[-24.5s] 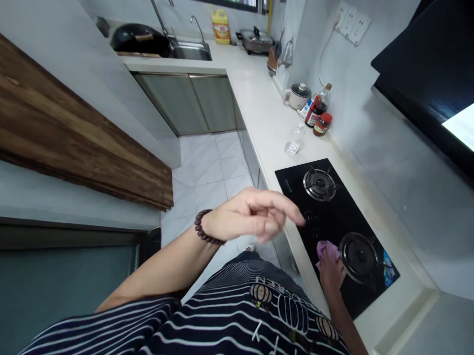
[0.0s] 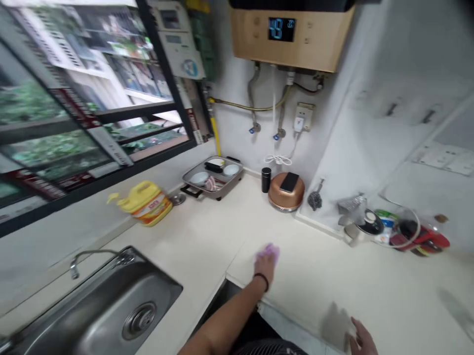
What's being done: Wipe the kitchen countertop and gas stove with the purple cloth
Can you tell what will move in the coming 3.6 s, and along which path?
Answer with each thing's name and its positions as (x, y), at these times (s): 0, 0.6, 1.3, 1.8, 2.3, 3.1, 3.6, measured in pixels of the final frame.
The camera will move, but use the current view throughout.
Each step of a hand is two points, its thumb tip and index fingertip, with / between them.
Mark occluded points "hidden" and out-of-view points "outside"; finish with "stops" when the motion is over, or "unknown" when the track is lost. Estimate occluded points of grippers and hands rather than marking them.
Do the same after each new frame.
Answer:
purple cloth: (269, 253) (277, 256) (281, 273) (359, 326) (301, 269) (315, 247) (371, 285)
left hand: (268, 265)/(273, 253) (274, 270)/(283, 258) (277, 279)/(288, 276) (354, 338)/(363, 338) (304, 280)/(302, 266) (319, 259)/(315, 248) (376, 308)/(376, 291)

